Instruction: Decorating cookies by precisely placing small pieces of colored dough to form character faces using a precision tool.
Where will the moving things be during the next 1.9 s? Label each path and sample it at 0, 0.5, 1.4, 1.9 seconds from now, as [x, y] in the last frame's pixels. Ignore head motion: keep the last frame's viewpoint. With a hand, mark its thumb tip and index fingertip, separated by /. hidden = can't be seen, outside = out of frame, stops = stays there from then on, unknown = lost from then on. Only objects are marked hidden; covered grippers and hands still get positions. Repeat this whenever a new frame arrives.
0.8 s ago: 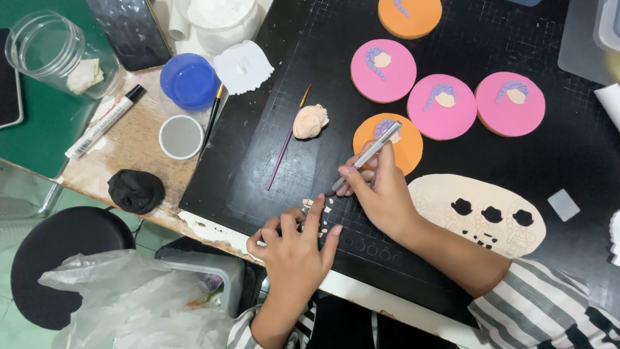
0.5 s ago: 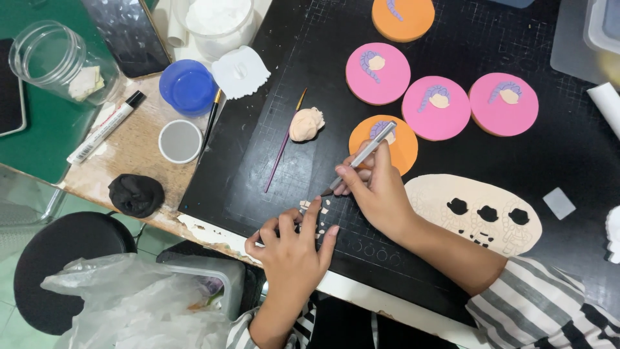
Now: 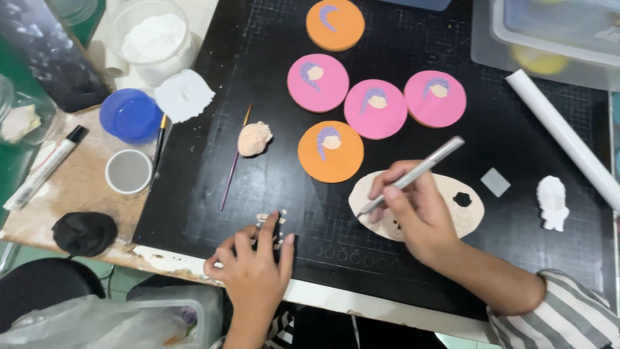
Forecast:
silver craft knife: [411, 175] [488, 184] [508, 170] [508, 170]
left hand: [288, 232]/[274, 216] [351, 248]/[333, 253] [437, 315]/[402, 307] [433, 315]/[399, 306]
right hand: [390, 192]/[387, 183] [490, 204]/[494, 194] [456, 184]/[458, 185] [455, 177]/[450, 174]

